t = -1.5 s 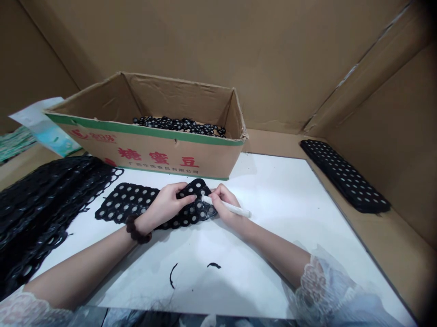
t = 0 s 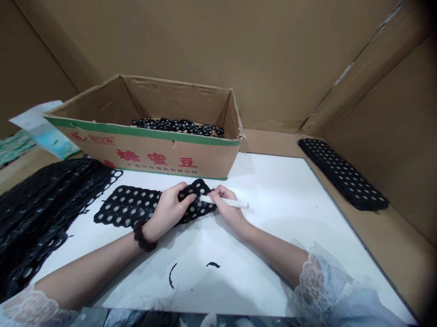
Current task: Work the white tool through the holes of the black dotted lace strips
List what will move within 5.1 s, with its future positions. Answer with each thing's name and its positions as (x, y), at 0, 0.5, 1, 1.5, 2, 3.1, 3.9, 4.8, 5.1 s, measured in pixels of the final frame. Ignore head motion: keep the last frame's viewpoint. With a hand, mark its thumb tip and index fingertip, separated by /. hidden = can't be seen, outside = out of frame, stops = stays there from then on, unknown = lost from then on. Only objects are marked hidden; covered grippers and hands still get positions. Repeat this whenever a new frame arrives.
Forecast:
white pen-shaped tool: (224, 202) (219, 207) (219, 205) (222, 205) (224, 203) (218, 214) (226, 204) (220, 210) (223, 204)
left hand: (194, 193)/(191, 196) (196, 196)/(195, 200) (195, 197)/(193, 200) (195, 193)/(190, 198) (194, 193)/(189, 197) (198, 204)/(191, 208) (197, 200)/(188, 207) (196, 200)/(190, 207) (194, 195)/(188, 201)
right hand: (212, 192)/(215, 200) (206, 195)/(210, 203) (207, 196)/(210, 204) (211, 195)/(214, 204) (211, 194)/(215, 202) (204, 204)/(206, 209) (213, 194)/(214, 200) (205, 198)/(207, 201) (211, 194)/(212, 200)

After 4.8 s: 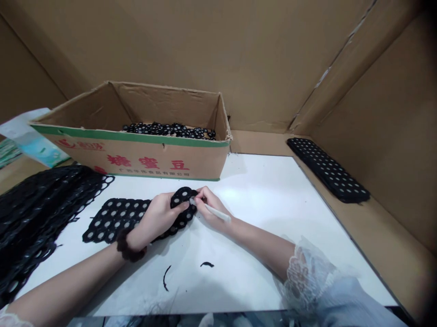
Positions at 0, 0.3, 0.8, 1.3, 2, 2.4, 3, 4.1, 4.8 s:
white pen-shaped tool: (212, 210) (214, 204) (215, 201) (210, 211) (216, 202) (214, 206) (203, 220) (214, 207) (210, 218)
left hand: (188, 201)/(182, 209) (186, 196)/(180, 203) (188, 195)/(187, 193) (188, 199)/(187, 197) (190, 199)/(188, 190) (188, 203)/(188, 198) (188, 203)/(185, 203) (186, 214)/(180, 216) (185, 213)/(180, 215)
right hand: (197, 199)/(198, 202) (202, 194)/(203, 200) (202, 189)/(204, 198) (198, 198)/(199, 202) (203, 191)/(207, 198) (201, 197)/(204, 202) (193, 202)/(191, 204) (200, 203)/(206, 209) (191, 210)/(193, 212)

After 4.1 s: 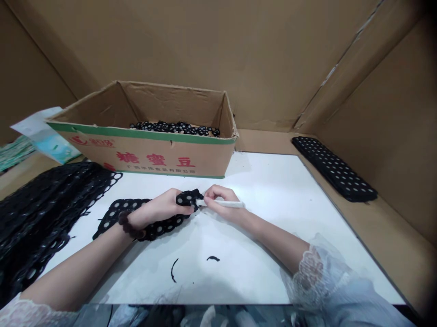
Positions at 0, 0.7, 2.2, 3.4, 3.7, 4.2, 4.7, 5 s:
white pen-shaped tool: (221, 203) (216, 214) (219, 212) (222, 203) (215, 210) (225, 199) (228, 205) (214, 211)
left hand: (193, 210)/(188, 212) (192, 208)/(187, 211) (194, 196)/(186, 205) (196, 197)/(190, 208) (197, 200)/(192, 209) (194, 191)/(194, 200) (198, 202)/(185, 210) (198, 203)/(186, 210)
right hand: (207, 199)/(213, 205) (198, 206)/(199, 208) (204, 197)/(205, 202) (206, 195)/(207, 203) (200, 197)/(203, 204) (213, 189)/(214, 199) (212, 197)/(209, 204) (202, 199)/(205, 203)

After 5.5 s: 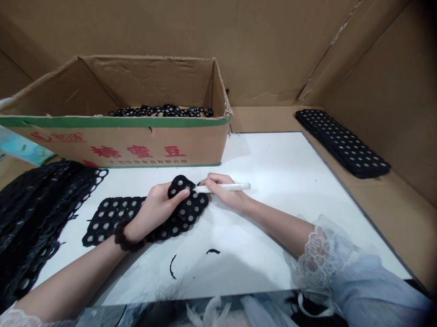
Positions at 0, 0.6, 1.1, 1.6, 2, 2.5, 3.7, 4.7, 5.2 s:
white pen-shaped tool: (223, 188) (218, 195) (220, 189) (221, 192) (222, 193) (212, 203) (217, 198) (217, 193) (213, 196)
left hand: (189, 189)/(180, 198) (190, 191)/(177, 201) (182, 183)/(179, 188) (187, 189)/(184, 189) (186, 189)/(184, 190) (188, 194)/(181, 199) (185, 200)/(181, 203) (185, 192)/(174, 190) (181, 198)/(176, 200)
right hand: (206, 179)/(206, 190) (199, 186)/(202, 194) (204, 181)/(207, 190) (203, 183)/(209, 191) (203, 185)/(207, 193) (195, 192)/(195, 194) (200, 191)/(208, 199) (201, 184)/(207, 193) (196, 191)/(204, 198)

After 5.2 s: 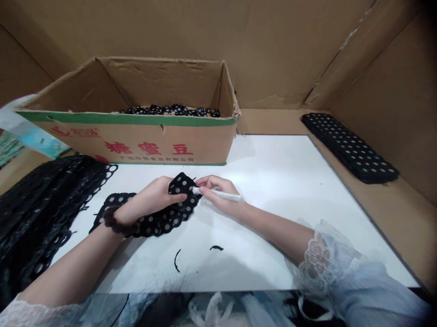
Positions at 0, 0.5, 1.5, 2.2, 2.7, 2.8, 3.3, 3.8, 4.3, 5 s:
white pen-shaped tool: (218, 194) (225, 188) (226, 192) (222, 202) (223, 201) (224, 201) (220, 202) (227, 197) (222, 198) (219, 199)
left hand: (187, 195)/(182, 196) (191, 182)/(182, 193) (190, 184)/(185, 187) (194, 189)/(187, 190) (190, 188)/(187, 193) (190, 189)/(187, 192) (192, 189)/(187, 191) (189, 188)/(186, 194) (190, 190)/(186, 199) (194, 192)/(190, 195)
right hand: (202, 188)/(209, 196) (213, 176)/(214, 189) (213, 180)/(215, 190) (206, 193)/(207, 199) (207, 192)/(205, 196) (207, 192)/(204, 195) (203, 189)/(206, 195) (210, 187)/(212, 193) (204, 192)/(210, 198) (201, 191)/(207, 197)

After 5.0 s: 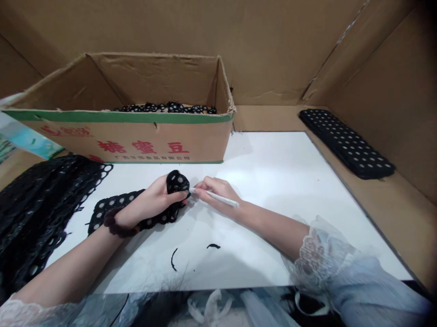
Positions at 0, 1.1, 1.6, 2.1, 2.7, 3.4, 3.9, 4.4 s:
black dotted lace strip: (140, 205) (139, 212) (126, 218) (188, 214) (217, 213) (230, 210) (231, 207) (232, 206)
white pen-shaped tool: (214, 197) (225, 180) stops
left hand: (190, 191)/(186, 194) (186, 205)/(191, 203) (210, 244)/(210, 225) (168, 179)/(172, 172) (168, 205)/(172, 197) (192, 197)/(194, 182) (159, 167)/(163, 160) (187, 182)/(193, 188)
right hand: (197, 189)/(203, 196) (242, 174)/(230, 164) (203, 228)/(188, 206) (245, 192)/(243, 186) (204, 204)/(200, 187) (188, 186)/(185, 189) (186, 186)/(192, 191) (188, 182)/(192, 187)

